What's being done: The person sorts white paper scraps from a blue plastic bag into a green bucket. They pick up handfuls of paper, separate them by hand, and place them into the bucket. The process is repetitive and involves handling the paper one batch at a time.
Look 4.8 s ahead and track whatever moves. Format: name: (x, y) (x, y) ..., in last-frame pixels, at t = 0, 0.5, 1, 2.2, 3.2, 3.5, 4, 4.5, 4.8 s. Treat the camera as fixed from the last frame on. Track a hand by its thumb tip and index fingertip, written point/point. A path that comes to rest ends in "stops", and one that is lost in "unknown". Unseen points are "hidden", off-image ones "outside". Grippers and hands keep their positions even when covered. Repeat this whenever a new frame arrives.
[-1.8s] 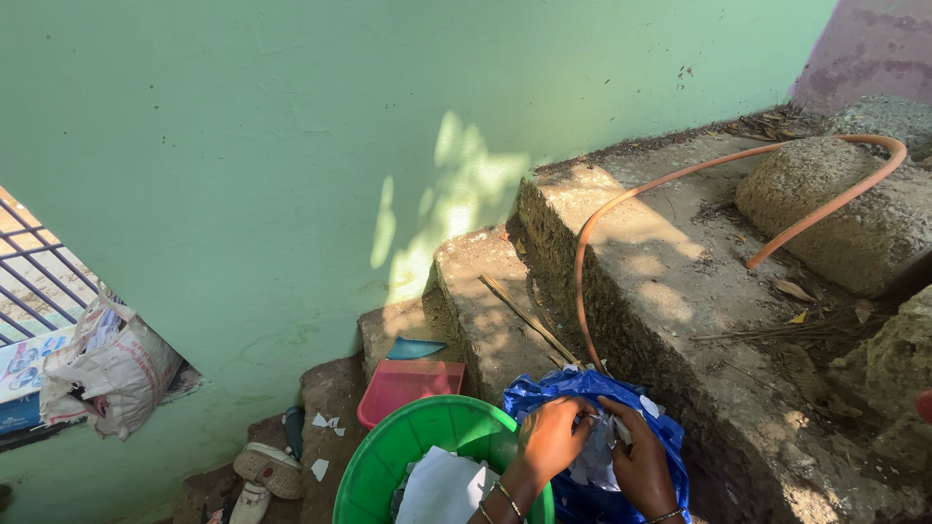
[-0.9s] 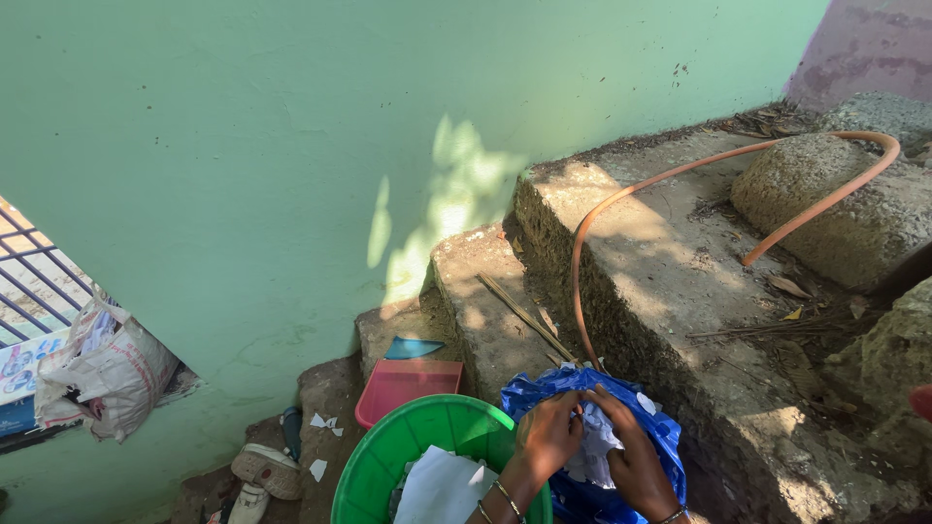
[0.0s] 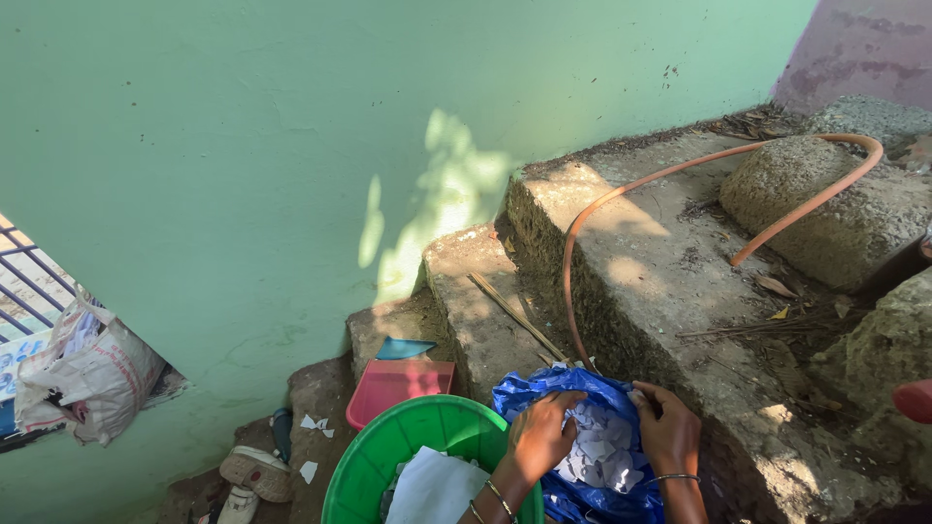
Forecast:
left hand: (572, 422)/(583, 394) (570, 419)/(579, 396) (575, 418)/(580, 395) (558, 436)/(573, 433) (573, 435)/(575, 424) (574, 446)/(584, 426) (573, 448)/(578, 433) (573, 444)/(579, 432) (578, 436)/(579, 425)
right hand: (633, 398)/(639, 383) (640, 415)/(650, 387) (590, 454)/(578, 425) (598, 396)/(596, 395) (603, 409)/(596, 392) (599, 422)/(587, 407) (598, 418)/(589, 410) stops

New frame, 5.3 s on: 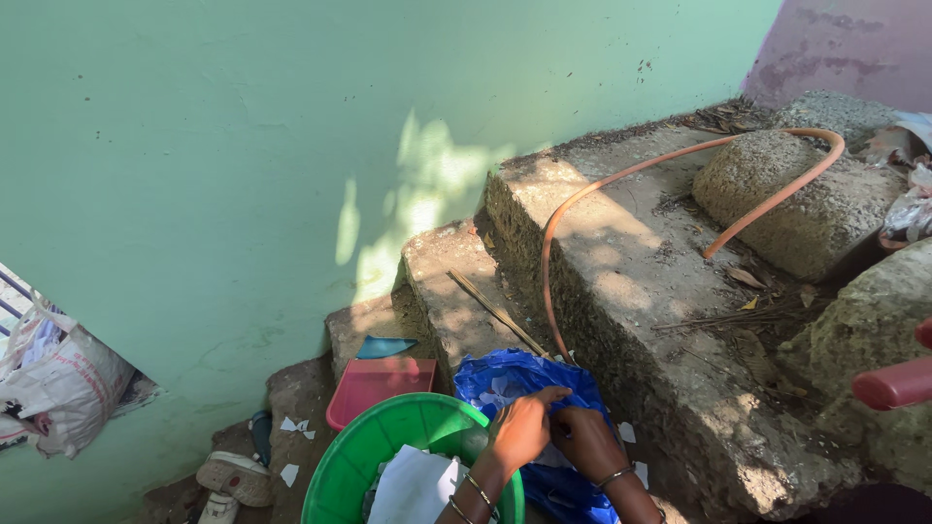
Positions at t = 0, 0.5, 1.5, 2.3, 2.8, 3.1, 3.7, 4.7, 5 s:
handful of white paper scraps: hidden hidden hidden hidden hidden hidden outside (517, 459) (582, 416)
left hand: (542, 420)/(567, 389) (532, 398)/(549, 377) (426, 479)/(429, 475) (426, 477)/(433, 476) (426, 478)/(434, 475) (425, 478)/(432, 476) (423, 478)/(430, 477) (446, 447)/(462, 446) (539, 403)/(544, 393)
right hand: (556, 441)/(552, 418) (551, 446)/(554, 384) outside/(450, 517) outside/(441, 516) outside outside outside (499, 445)/(496, 456) (579, 400)/(575, 412)

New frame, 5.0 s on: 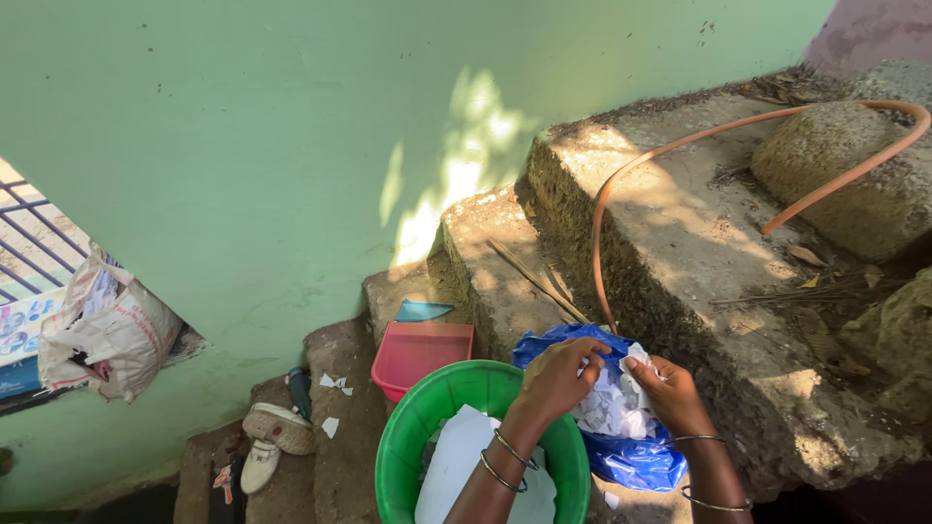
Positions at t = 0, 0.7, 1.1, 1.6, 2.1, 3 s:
left hand: (599, 365)/(603, 354) (627, 376)/(615, 357) (619, 381)/(621, 353) (603, 373)/(604, 367) (607, 373)/(609, 363) (606, 378)/(603, 373)
right hand: (630, 363)/(624, 374) (627, 367)/(618, 377) (622, 367)/(613, 384) (620, 375)/(616, 369) (619, 373)/(622, 361) (633, 356)/(635, 343)

